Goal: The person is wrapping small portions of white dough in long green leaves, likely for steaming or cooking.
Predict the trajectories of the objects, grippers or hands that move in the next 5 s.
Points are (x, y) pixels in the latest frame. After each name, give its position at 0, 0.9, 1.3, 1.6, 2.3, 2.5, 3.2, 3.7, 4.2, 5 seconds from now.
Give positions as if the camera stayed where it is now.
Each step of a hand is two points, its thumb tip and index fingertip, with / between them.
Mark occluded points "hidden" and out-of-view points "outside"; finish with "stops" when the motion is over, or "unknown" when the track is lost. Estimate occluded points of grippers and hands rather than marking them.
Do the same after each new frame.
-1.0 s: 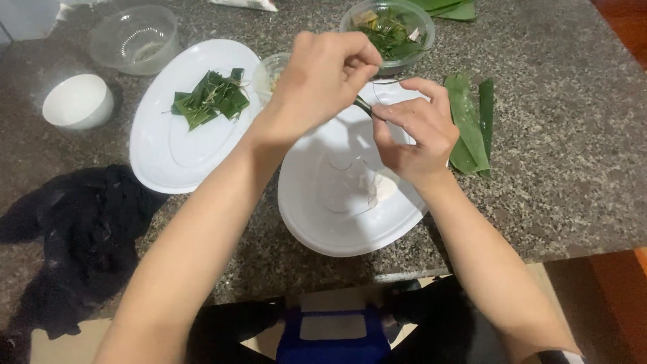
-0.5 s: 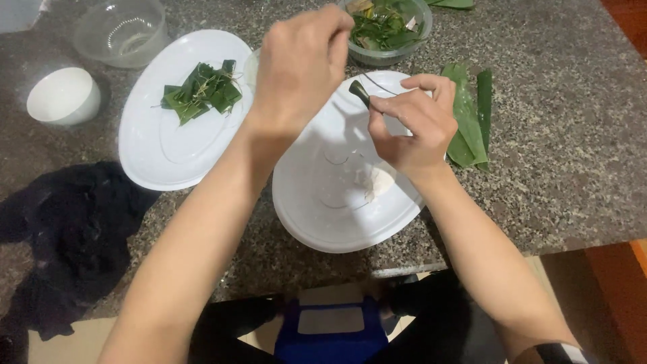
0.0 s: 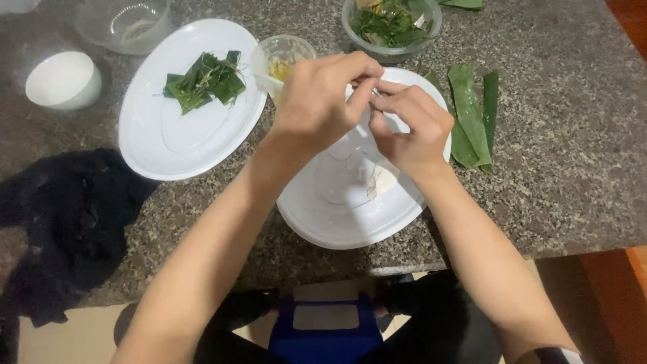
small folded green leaf parcel: hidden hidden (350, 90) (342, 102) (337, 101) (344, 95) (347, 93) (352, 108) (336, 119) (338, 106)
thin leaf tying strip: hidden hidden (364, 76) (341, 90) (332, 113) (333, 107) hidden hidden (330, 92) (339, 77)
left hand: (369, 81)/(374, 81) (488, 265)/(485, 273) (305, 52)/(339, 71) (329, 87)/(343, 67) (330, 116)/(320, 115) (328, 109)/(318, 118) (338, 111)/(334, 118) (335, 113)/(340, 115) (335, 105)/(341, 108) (333, 108)/(336, 106)
right hand: (382, 103)/(375, 102) (418, 103)/(417, 102) (370, 94)/(361, 91) (357, 100)/(352, 98) (354, 102)/(352, 100) (361, 98)/(362, 92) (365, 95)/(367, 94) (360, 104)/(371, 101) (350, 109)/(340, 112) (348, 107)/(350, 90)

